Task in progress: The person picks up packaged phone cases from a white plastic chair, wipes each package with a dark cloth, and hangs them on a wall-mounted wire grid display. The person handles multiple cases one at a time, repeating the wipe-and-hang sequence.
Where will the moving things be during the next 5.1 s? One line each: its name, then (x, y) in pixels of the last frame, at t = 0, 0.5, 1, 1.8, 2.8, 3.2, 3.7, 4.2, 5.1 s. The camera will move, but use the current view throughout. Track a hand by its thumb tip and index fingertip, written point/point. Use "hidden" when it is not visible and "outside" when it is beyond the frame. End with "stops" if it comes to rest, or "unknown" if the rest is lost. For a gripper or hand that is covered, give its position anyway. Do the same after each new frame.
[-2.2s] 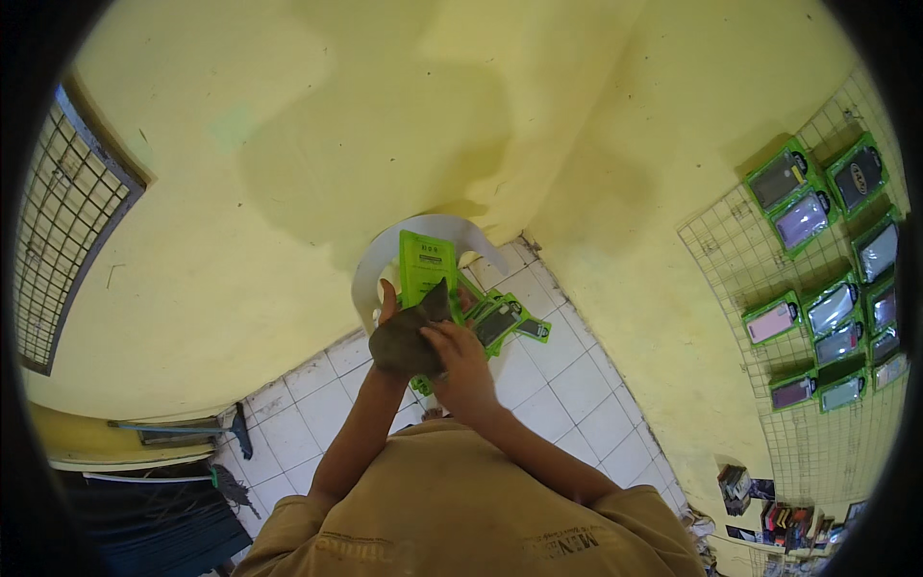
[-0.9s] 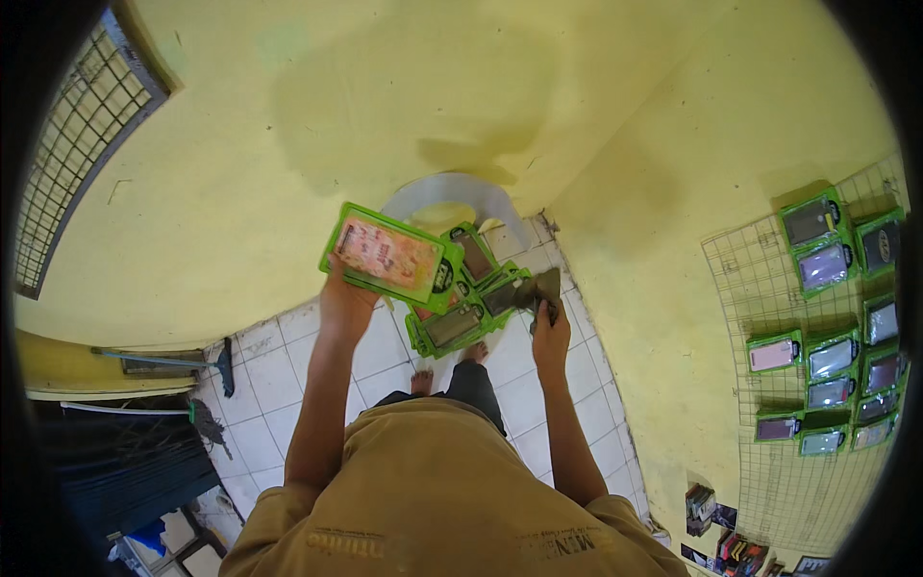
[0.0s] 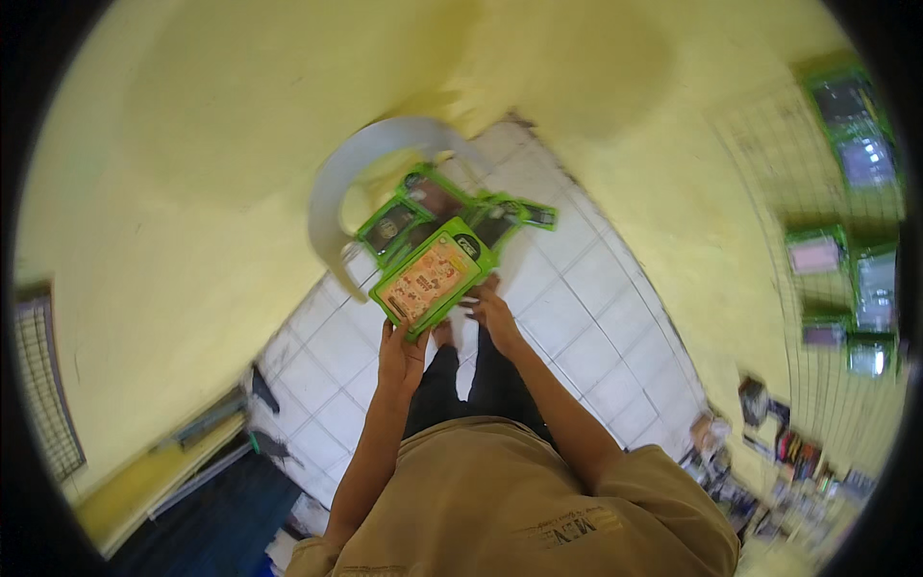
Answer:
dark wiping cloth: (487, 243) (486, 248) (486, 248) (486, 248) (524, 247) (601, 256) (569, 296) (619, 236) (577, 340)
packaged pink Hello Kitty phone case: (431, 278) (757, 339) (817, 276) stops
packaged smoky olive phone case: (392, 319) (392, 319) (392, 319) (392, 319) (392, 319) (547, 272) (629, 295) (628, 402) (606, 320)
left hand: (406, 320)/(404, 304) (743, 344)/(743, 324) (832, 263)/(829, 254) (732, 279)/(728, 272) (529, 312)/(510, 281) (523, 313)/(513, 279) (553, 310)/(555, 287) (552, 348)/(540, 315) (549, 325)/(560, 300)
right hand: (472, 303)/(468, 282) (769, 351)/(766, 348) (831, 287)/(827, 285) (752, 329)/(749, 329) (532, 265)/(533, 254) (609, 269)/(612, 264) (563, 345)/(567, 297) (639, 231)/(628, 194) (595, 375)/(583, 356)

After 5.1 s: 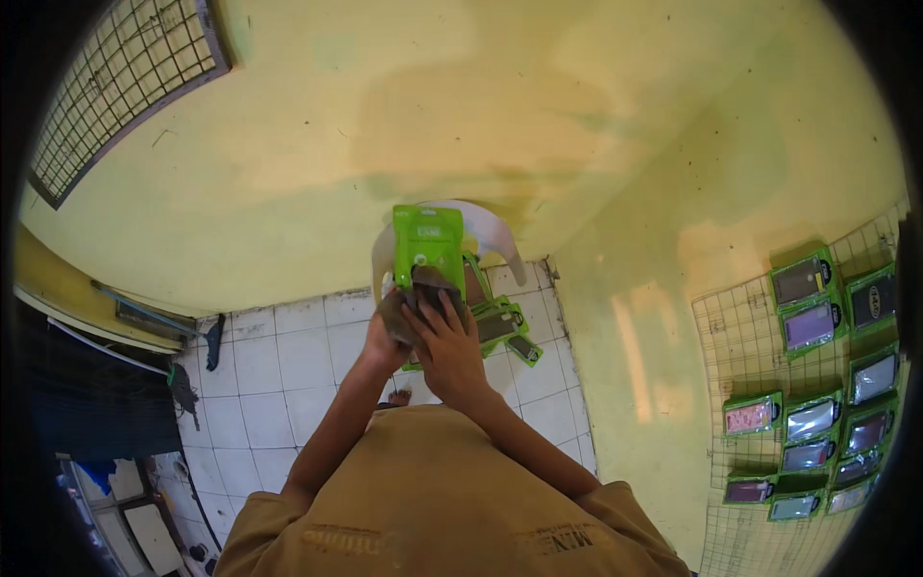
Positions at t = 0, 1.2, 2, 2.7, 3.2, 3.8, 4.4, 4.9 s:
dark wiping cloth: (415, 303) (521, 264) (476, 364) (450, 311) (454, 321) stops
packaged smoky olive phone case: (428, 267) (479, 303) (432, 352) (378, 361) (500, 356) (615, 469) (744, 416) (744, 423)
left hand: (404, 290)/(422, 279) (463, 324)/(490, 314) (423, 358)/(420, 346) (370, 360)/(370, 356) (493, 348)/(495, 345) (639, 450)/(640, 443) (768, 401)/(763, 395) (769, 399)/(767, 388)
right hand: (419, 342)/(409, 305) (495, 279)/(493, 238) (489, 342)/(487, 357) (452, 318)/(460, 318) (518, 362)/(514, 362) (611, 482)/(610, 482) (771, 421)/(767, 421) (777, 418)/(784, 424)

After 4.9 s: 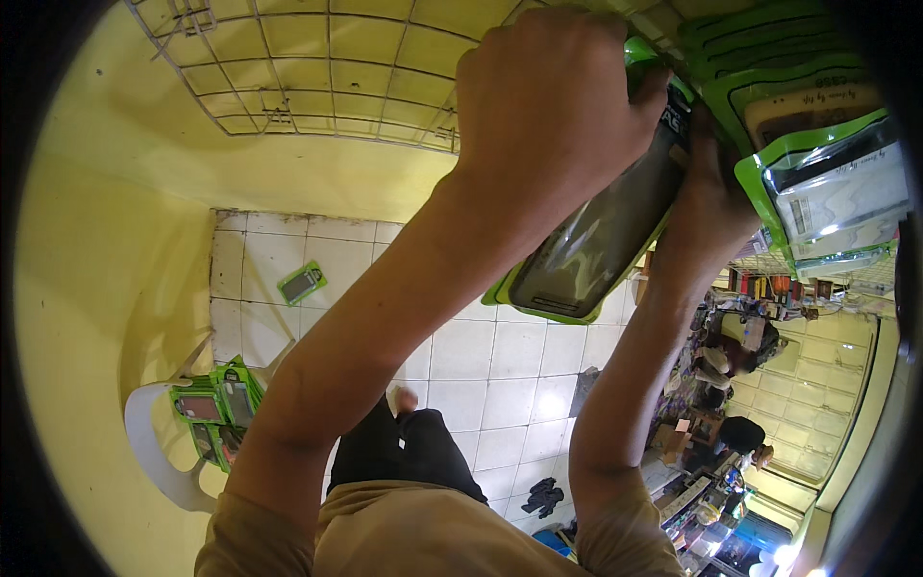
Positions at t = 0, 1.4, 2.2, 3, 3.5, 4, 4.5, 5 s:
dark wiping cloth: (241, 439) (241, 439) (246, 428) (234, 477) (247, 540) outside outside (329, 570)
packaged smoky olive phone case: (603, 216) (596, 195) stops
packaged red Manchester United phone case: (236, 455) (236, 455) (236, 455) (227, 462) (298, 533) outside outside outside
left hand: (626, 88)/(585, 63) (326, 496)/(319, 490) (255, 459)/(229, 452) (231, 467)/(220, 456) (281, 539)/(288, 517) outside/(289, 570) outside outside
right hand: (701, 119)/(727, 112) (394, 474)/(394, 461) (262, 438)/(242, 420) (247, 483)/(234, 476) (270, 553)/(246, 542) outside outside outside/(316, 570)

